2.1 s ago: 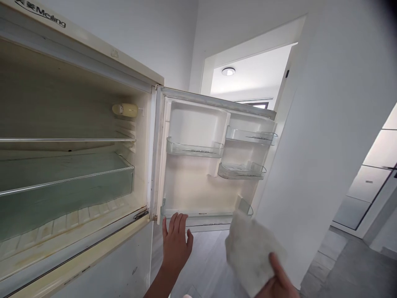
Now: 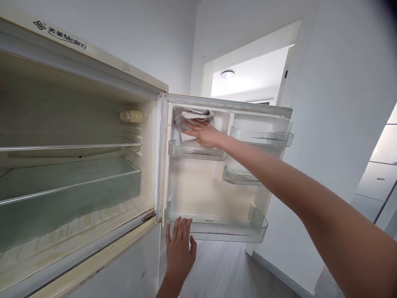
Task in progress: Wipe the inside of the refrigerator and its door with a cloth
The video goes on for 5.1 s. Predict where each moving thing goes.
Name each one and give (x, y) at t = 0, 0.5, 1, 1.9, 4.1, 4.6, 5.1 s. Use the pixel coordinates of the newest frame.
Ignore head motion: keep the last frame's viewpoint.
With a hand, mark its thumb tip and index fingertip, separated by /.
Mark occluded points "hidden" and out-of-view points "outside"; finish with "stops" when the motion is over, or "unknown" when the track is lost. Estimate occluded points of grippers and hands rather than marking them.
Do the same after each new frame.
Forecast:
light grey cleaning cloth: (192, 123) (205, 120) (214, 116) (203, 138) (201, 134) (286, 160) (234, 153)
right hand: (198, 138)/(183, 131) (214, 134)/(198, 129) (221, 127)/(219, 128) (205, 138)/(205, 143) (216, 124)/(210, 130) (307, 164)/(316, 152) (211, 157)/(216, 141)

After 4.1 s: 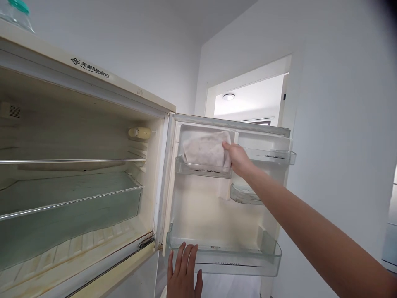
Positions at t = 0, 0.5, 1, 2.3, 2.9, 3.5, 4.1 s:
light grey cleaning cloth: (207, 151) (300, 182) (242, 171) (206, 187) (207, 200) (169, 192) (222, 205)
left hand: (192, 265)/(196, 246) (194, 266)/(198, 248) (197, 267)/(198, 248) (190, 272)/(197, 249) stops
right hand: (222, 142)/(216, 147) (326, 188)/(334, 174) (217, 175)/(222, 158) (203, 184)/(198, 175) (219, 191)/(215, 186) (184, 183)/(186, 176) (235, 192)/(229, 191)

